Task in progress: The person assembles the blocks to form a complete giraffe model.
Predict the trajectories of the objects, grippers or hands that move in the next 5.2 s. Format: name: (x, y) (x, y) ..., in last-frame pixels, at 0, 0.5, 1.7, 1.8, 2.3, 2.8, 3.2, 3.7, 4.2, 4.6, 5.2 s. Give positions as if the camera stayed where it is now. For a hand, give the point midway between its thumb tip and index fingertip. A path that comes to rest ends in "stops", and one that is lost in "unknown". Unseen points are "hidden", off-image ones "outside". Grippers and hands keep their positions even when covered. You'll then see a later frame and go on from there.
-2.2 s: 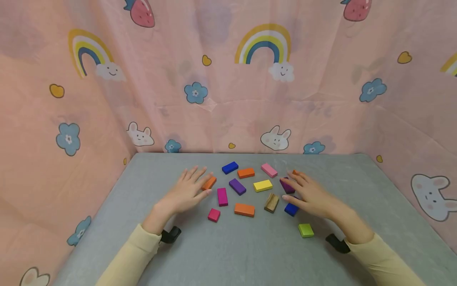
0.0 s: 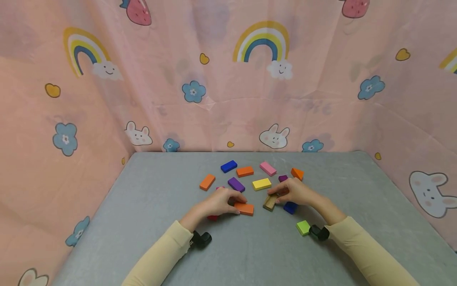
orange rectangular block: (244, 209) (243, 211) (240, 219) stops
brown wood-grain block: (271, 202) (270, 202) (270, 201) (270, 201) (270, 201) (270, 201) (270, 200) (268, 200) (251, 202) (242, 206) (239, 210)
left hand: (250, 206) (248, 209) (246, 217) (247, 217) (242, 221) stops
right hand: (277, 196) (277, 196) (277, 196) (278, 196) (278, 196) (278, 195) (279, 196) (279, 198) (262, 201) (253, 204) (250, 208)

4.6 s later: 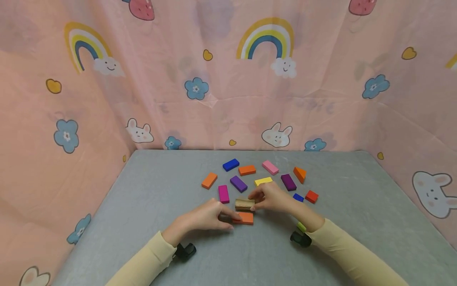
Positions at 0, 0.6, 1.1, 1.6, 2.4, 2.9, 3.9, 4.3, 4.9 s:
left hand: (244, 224) (244, 223) (244, 224) (244, 224) (244, 224) (245, 223) (251, 215) stops
right hand: (256, 203) (253, 206) (251, 206) (252, 206) (251, 206) (252, 206) (295, 194) (302, 196) (300, 199)

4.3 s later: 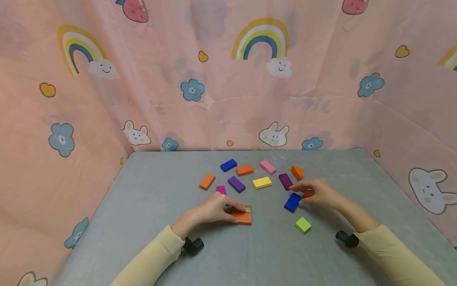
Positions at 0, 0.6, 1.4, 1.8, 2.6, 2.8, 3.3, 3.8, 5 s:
blue rectangular block: (293, 202) (292, 202) (282, 204) (272, 210) (263, 218) stops
right hand: (300, 195) (298, 198) (291, 203) (281, 210) (272, 218) (271, 220) (271, 221) (270, 221) (272, 177)

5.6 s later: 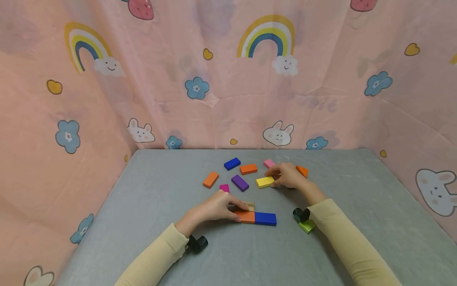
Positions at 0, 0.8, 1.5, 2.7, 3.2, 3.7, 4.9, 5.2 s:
yellow rectangular block: (266, 182) (266, 181) (265, 194) (264, 207) stops
right hand: (274, 179) (274, 180) (274, 194) (273, 206) (273, 206) (278, 205) stops

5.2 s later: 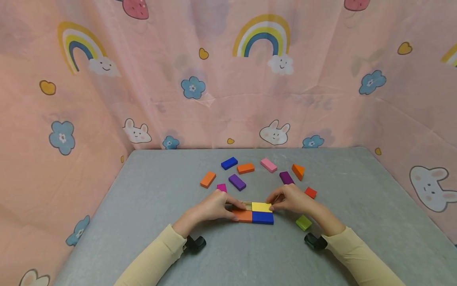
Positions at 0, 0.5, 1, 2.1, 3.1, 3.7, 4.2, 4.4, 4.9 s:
violet rectangular block: (237, 182) (237, 182) (237, 182) (237, 182) (237, 183) (238, 185) (244, 183) (250, 184) (262, 195)
right hand: (274, 205) (274, 206) (268, 193) (252, 183) (244, 180) (245, 184) (251, 182) (257, 183) (269, 195)

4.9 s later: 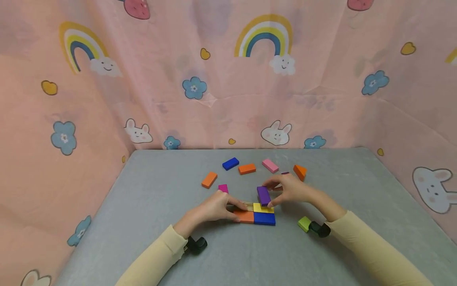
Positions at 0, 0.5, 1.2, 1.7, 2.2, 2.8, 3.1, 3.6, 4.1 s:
violet rectangular block: (264, 195) (274, 213) (279, 232) (277, 235) (275, 237) stops
right hand: (270, 196) (280, 213) (286, 232) (284, 232) stops

